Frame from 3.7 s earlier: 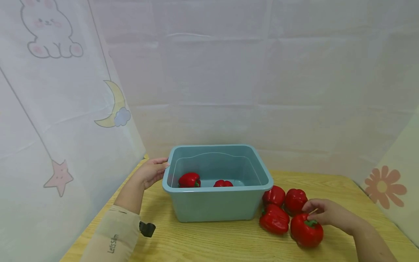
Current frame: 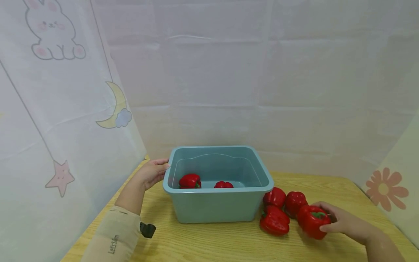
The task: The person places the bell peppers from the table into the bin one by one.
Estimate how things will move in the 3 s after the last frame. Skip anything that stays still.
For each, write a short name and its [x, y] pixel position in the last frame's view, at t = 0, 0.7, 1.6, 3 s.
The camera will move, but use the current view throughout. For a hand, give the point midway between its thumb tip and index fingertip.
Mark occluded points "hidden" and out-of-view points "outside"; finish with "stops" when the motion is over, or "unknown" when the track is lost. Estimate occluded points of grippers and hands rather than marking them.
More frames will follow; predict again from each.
red bell pepper: [314, 222] [317, 202] [312, 183] [287, 153]
right hand: [321, 218] [324, 199] [320, 181] [293, 151]

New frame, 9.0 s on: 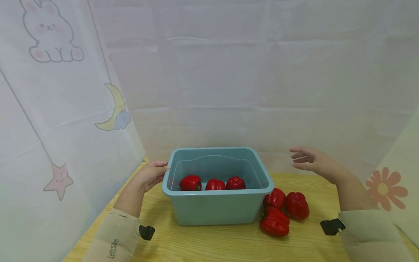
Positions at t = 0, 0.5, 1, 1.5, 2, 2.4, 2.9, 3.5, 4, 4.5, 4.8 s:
red bell pepper: [297, 206] [297, 206] [297, 206] [297, 206] [297, 206] [297, 206] [297, 206] [300, 198] [305, 182] [301, 165] [296, 156]
right hand: [296, 158] [308, 172] [314, 186] [311, 193] [307, 198] [302, 201] [301, 204] [307, 196] [312, 180] [306, 164] [303, 155]

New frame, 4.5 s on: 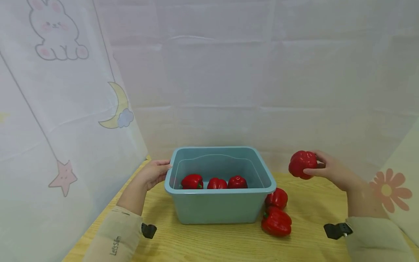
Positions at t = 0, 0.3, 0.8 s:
red bell pepper: [303, 164] [299, 156] [286, 150]
right hand: [309, 164] [305, 155] [291, 149]

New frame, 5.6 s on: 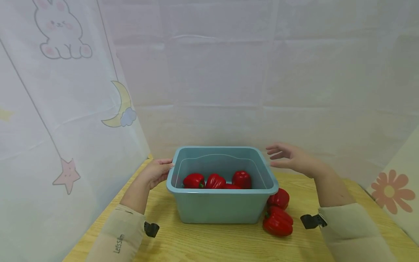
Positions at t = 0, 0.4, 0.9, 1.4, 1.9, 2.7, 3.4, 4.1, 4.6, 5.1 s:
red bell pepper: [279, 198] [279, 198] [279, 198] [279, 198] [278, 198] [279, 197] [280, 193] [280, 193] [282, 193] [290, 184]
right hand: [273, 157] [286, 164] [292, 181] [286, 191] [283, 197] [284, 197] [286, 194] [285, 196] [288, 194] [296, 186]

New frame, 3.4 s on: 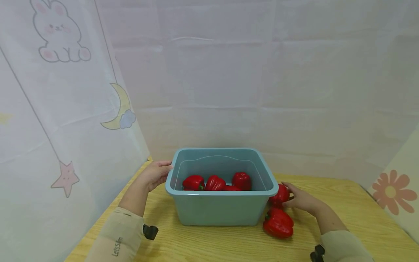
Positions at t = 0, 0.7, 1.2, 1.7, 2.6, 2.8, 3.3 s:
red bell pepper: [280, 194] [280, 195] [282, 194] [290, 186] [301, 170] [301, 165] [298, 157]
right hand: [286, 195] [285, 197] [288, 195] [297, 187] [309, 170] [310, 166] [307, 157]

